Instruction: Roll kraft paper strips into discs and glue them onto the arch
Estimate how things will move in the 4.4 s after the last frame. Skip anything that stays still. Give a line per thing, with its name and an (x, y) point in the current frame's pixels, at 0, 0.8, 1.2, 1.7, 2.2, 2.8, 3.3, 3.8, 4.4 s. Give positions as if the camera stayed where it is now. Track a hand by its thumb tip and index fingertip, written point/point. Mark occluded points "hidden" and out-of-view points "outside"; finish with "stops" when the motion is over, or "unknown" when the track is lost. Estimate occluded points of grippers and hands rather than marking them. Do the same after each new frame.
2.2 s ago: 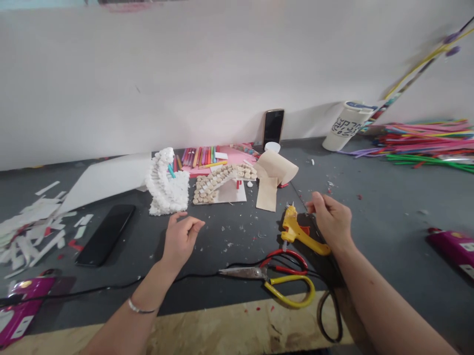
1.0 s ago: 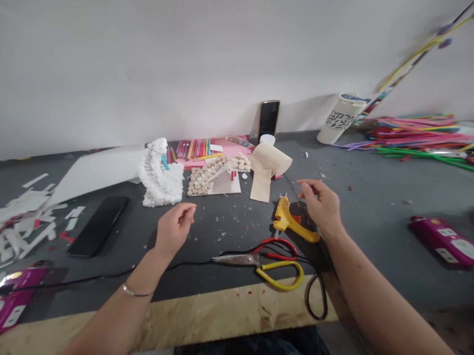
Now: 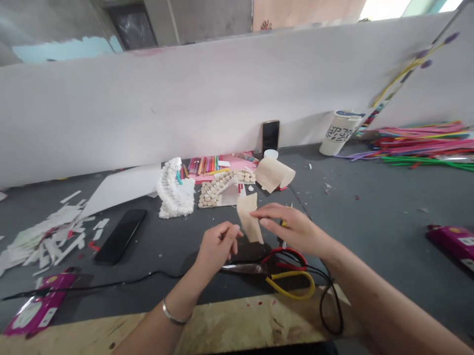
kraft paper strip: (250, 218) (249, 242) (252, 242) (249, 241) (252, 254) (247, 232) (250, 231) (249, 228) (249, 241)
left hand: (238, 225)/(240, 238) (251, 237)/(251, 235) (247, 233)/(247, 240) (246, 233)/(249, 235) (255, 255)/(253, 253) (236, 227)/(233, 230) (234, 230)/(233, 232) (241, 229)/(237, 223) (246, 231)/(254, 242)
right hand: (262, 220)/(251, 217) (256, 236)/(254, 218) (254, 231)/(261, 240) (253, 233)/(257, 236) (257, 235)/(257, 243) (259, 228)/(265, 234) (270, 227)/(262, 228) (263, 225)/(261, 221) (261, 236)/(255, 222)

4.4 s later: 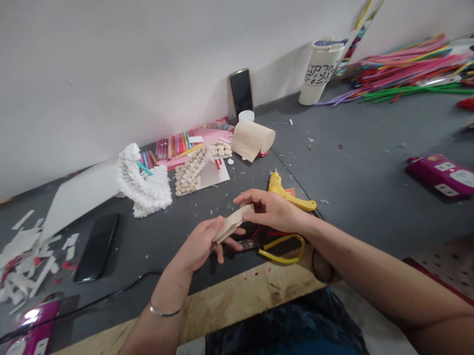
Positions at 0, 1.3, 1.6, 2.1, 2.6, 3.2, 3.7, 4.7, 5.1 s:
kraft paper strip: (232, 225) (236, 240) (221, 223) (216, 170) (217, 170) (219, 176) (216, 179) (208, 164) (207, 161)
left hand: (227, 216)/(239, 222) (238, 226)/(244, 236) (223, 205)/(233, 214) (214, 151)/(228, 163) (216, 163)/(219, 168) (219, 171)/(221, 183) (215, 175)/(214, 185) (187, 171)/(196, 163) (183, 170)/(195, 168)
right hand: (244, 216)/(235, 203) (242, 209)/(246, 216) (243, 194)/(234, 199) (218, 149)/(225, 157) (223, 143)/(230, 155) (218, 157)/(225, 160) (216, 168)/(228, 169) (224, 160)/(226, 158) (235, 151)/(233, 156)

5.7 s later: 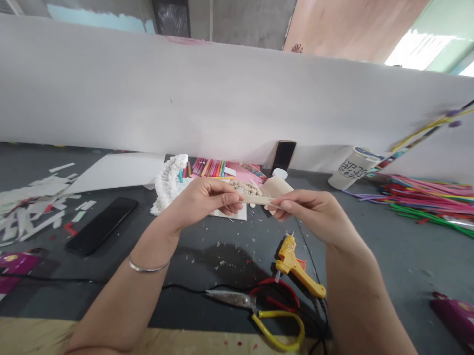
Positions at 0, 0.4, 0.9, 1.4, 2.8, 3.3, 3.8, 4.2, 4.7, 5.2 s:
kraft paper strip: (256, 199) (251, 200) (234, 244) (234, 242) (234, 242) (234, 243) (237, 227) (249, 205) stops
left hand: (240, 197)/(244, 201) (236, 199)/(237, 199) (220, 241)/(220, 241) (220, 239)/(222, 239) (218, 247)/(225, 244) (222, 242)/(223, 241) (227, 225)/(228, 226) (239, 201)/(239, 204) (244, 198)/(241, 201) (243, 198)/(243, 204)
right hand: (283, 204)/(273, 203) (268, 204)/(265, 201) (248, 243)/(248, 245) (246, 243)/(246, 245) (246, 248)/(249, 252) (245, 242)/(246, 244) (252, 229)/(246, 231) (267, 210)/(257, 214) (256, 206)/(255, 209) (255, 210)/(247, 205)

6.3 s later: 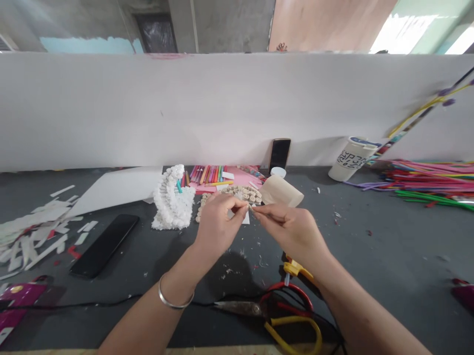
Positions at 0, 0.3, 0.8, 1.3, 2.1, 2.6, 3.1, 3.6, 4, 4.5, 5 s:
kraft paper strip: (250, 207) (248, 205) (249, 207) (251, 208) (254, 206) (252, 212) (254, 217) (253, 215) (252, 220) (254, 222) (260, 214)
left hand: (246, 205)/(248, 211) (245, 206)/(250, 209) (249, 207)/(251, 208) (246, 206)/(248, 213) (252, 208)/(257, 206) (252, 211)/(251, 214) (253, 219)/(249, 221) (252, 215)/(255, 212) (259, 223)/(247, 224) (261, 227)/(247, 227) (259, 216)/(261, 213)
right hand: (257, 214)/(249, 211) (254, 209)/(246, 208) (256, 213)/(249, 209) (255, 212)/(251, 212) (258, 209)/(257, 210) (256, 215)/(255, 219) (259, 222)/(255, 224) (259, 217)/(259, 218) (262, 224)/(255, 223) (257, 220)/(259, 226) (263, 214)/(267, 219)

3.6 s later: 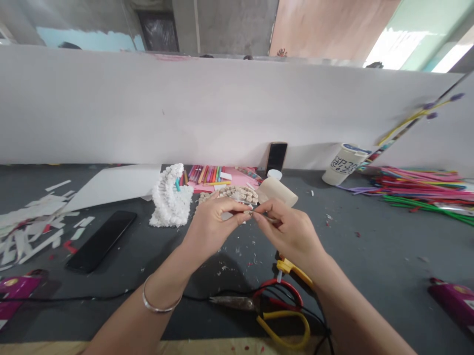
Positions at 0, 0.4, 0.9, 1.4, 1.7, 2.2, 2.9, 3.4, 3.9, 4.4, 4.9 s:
kraft paper strip: (250, 213) (249, 218) (251, 219) (257, 212) (256, 208) (253, 212) (253, 221) (257, 216) (261, 215) (258, 210) (255, 208)
left hand: (250, 213)/(252, 210) (256, 220)/(244, 221) (257, 224)/(245, 224) (256, 214)/(258, 211) (253, 209)/(254, 208) (258, 217)/(254, 209) (250, 222)/(244, 224) (259, 222)/(261, 209) (260, 219)/(267, 206) (256, 215)/(264, 206) (255, 211)/(254, 205)
right hand: (256, 215)/(256, 216) (258, 221)/(252, 220) (254, 217)/(256, 224) (260, 212)/(263, 217) (262, 214)/(262, 217) (260, 215)/(259, 219) (254, 227)/(257, 227) (259, 218)/(261, 221) (262, 217)/(261, 219) (263, 212)/(260, 214) (262, 213)/(261, 217)

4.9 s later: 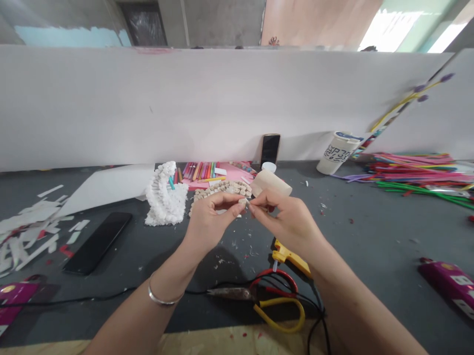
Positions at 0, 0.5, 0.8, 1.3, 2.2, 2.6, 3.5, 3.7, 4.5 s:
kraft paper strip: (244, 202) (245, 200) (243, 202) (243, 204) (245, 205) (246, 206) (248, 203) (246, 205) (222, 228)
left hand: (244, 205)/(244, 199) (242, 203)/(246, 200) (245, 205)/(248, 196) (246, 207)/(242, 205) (247, 205)/(251, 198) (251, 209)/(249, 203) (251, 210)/(252, 196) (249, 209)/(253, 196) (224, 229)/(225, 225)
right hand: (252, 207)/(251, 211) (251, 203)/(248, 207) (250, 203)/(245, 206) (250, 208)/(247, 210) (250, 205)/(253, 209) (254, 207)/(253, 209) (254, 203)/(253, 208) (253, 206)/(253, 210) (288, 256)/(284, 237)

